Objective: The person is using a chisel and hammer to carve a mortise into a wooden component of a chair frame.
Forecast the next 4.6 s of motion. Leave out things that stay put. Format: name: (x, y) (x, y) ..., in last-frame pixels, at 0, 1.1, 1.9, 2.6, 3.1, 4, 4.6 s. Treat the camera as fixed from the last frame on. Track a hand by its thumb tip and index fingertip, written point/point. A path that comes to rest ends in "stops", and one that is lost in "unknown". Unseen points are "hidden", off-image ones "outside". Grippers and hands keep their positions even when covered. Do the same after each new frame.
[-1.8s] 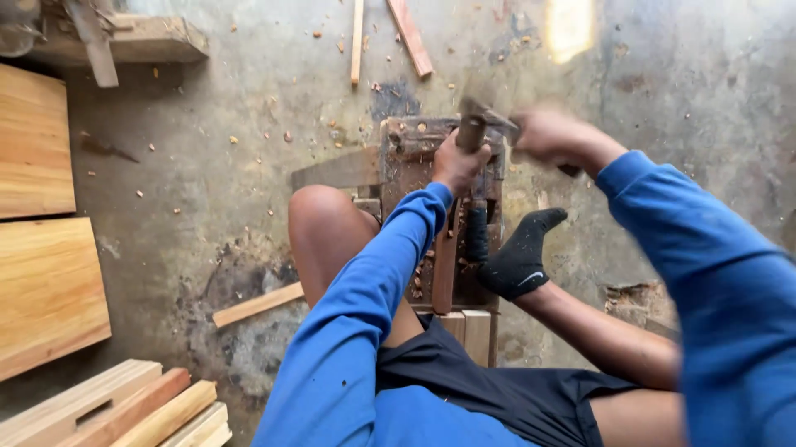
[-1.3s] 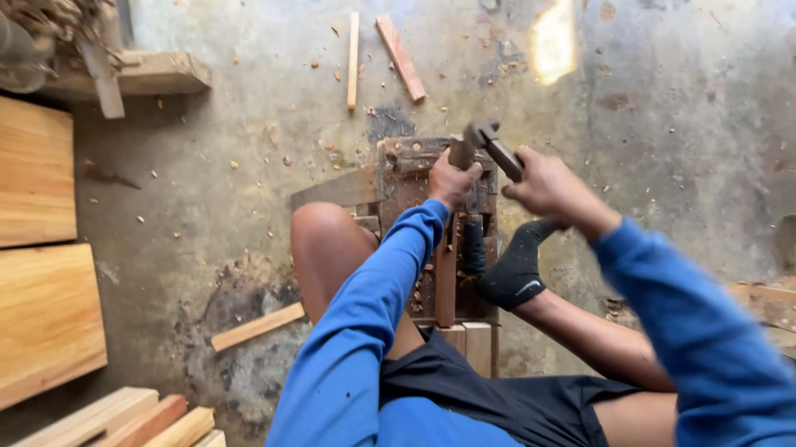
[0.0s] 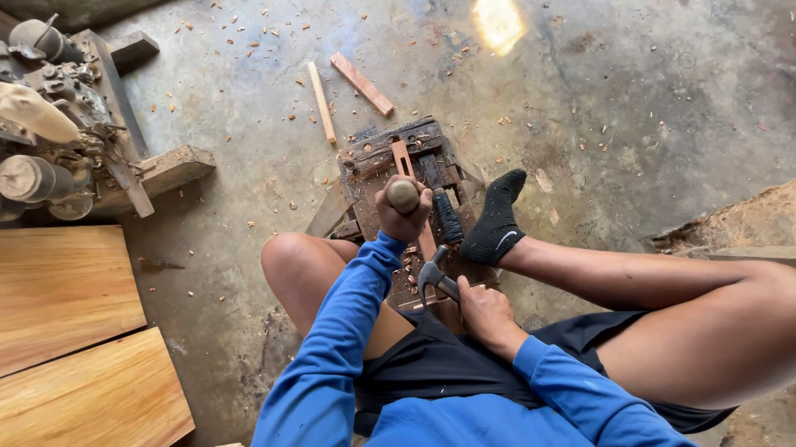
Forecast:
claw hammer with black handle: (446, 286) (448, 286) (561, 203) (452, 279) (452, 282) (461, 274) (477, 262)
wooden-handled chisel: (403, 201) (415, 195) (423, 214) (420, 219) (426, 246) (376, 204) (404, 195)
left hand: (431, 193)/(422, 189) (439, 188)/(430, 184) (447, 207)/(440, 200) (439, 200)/(442, 208) (449, 231)/(448, 234) (411, 203)/(384, 204) (428, 194)/(401, 190)
right hand: (468, 298)/(467, 291) (470, 299)/(469, 290) (515, 258)/(528, 236) (453, 297)/(469, 283) (452, 296)/(469, 285) (458, 290)/(475, 289) (472, 276)/(478, 282)

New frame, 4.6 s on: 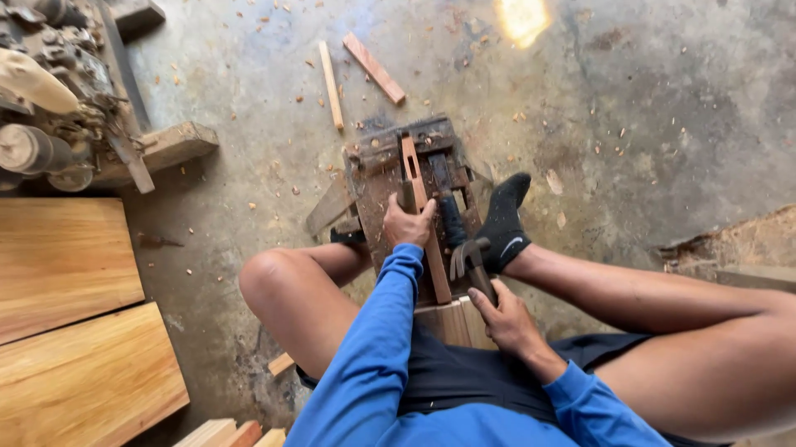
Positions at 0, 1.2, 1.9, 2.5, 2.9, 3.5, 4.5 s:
claw hammer with black handle: (479, 276) (489, 284) (488, 380) (490, 380) (471, 316) (492, 343) (491, 325)
wooden-handled chisel: (408, 199) (436, 268) (440, 269) (442, 265) (442, 266) (426, 220) (401, 204)
left hand: (432, 199)/(405, 193) (425, 252)/(447, 261) (434, 245)/(449, 257) (435, 243)/(448, 254) (434, 239)/(449, 250) (445, 219)/(434, 199) (420, 207)/(415, 190)
right hand: (472, 290)/(478, 295) (484, 307)/(492, 296) (484, 345)/(493, 333) (483, 344)/(491, 333) (484, 324)/(490, 311) (487, 357)/(500, 338) (477, 341)/(494, 334)

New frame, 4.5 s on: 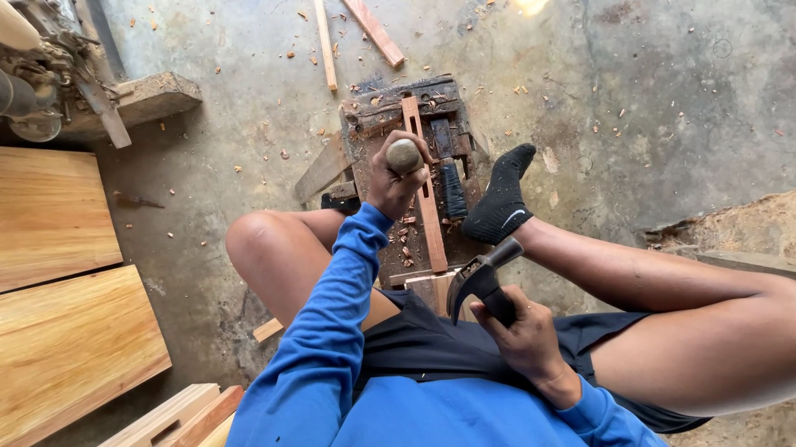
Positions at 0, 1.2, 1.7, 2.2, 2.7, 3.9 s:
claw hammer with black handle: (490, 292) (509, 238) (515, 247) (499, 248) (456, 185) (517, 240)
wooden-handled chisel: (404, 163) (406, 111) (374, 112) (417, 166) (417, 170) (396, 101)
left hand: (424, 167)/(421, 149) (425, 98)/(417, 94) (395, 89)/(390, 98) (448, 156)/(425, 143) (454, 164)/(443, 156) (388, 48)/(395, 63)
right hand: (475, 308)/(492, 301) (492, 250)/(494, 256) (499, 253)/(496, 255) (487, 262)/(485, 261) (458, 204)/(476, 194) (503, 248)/(496, 251)

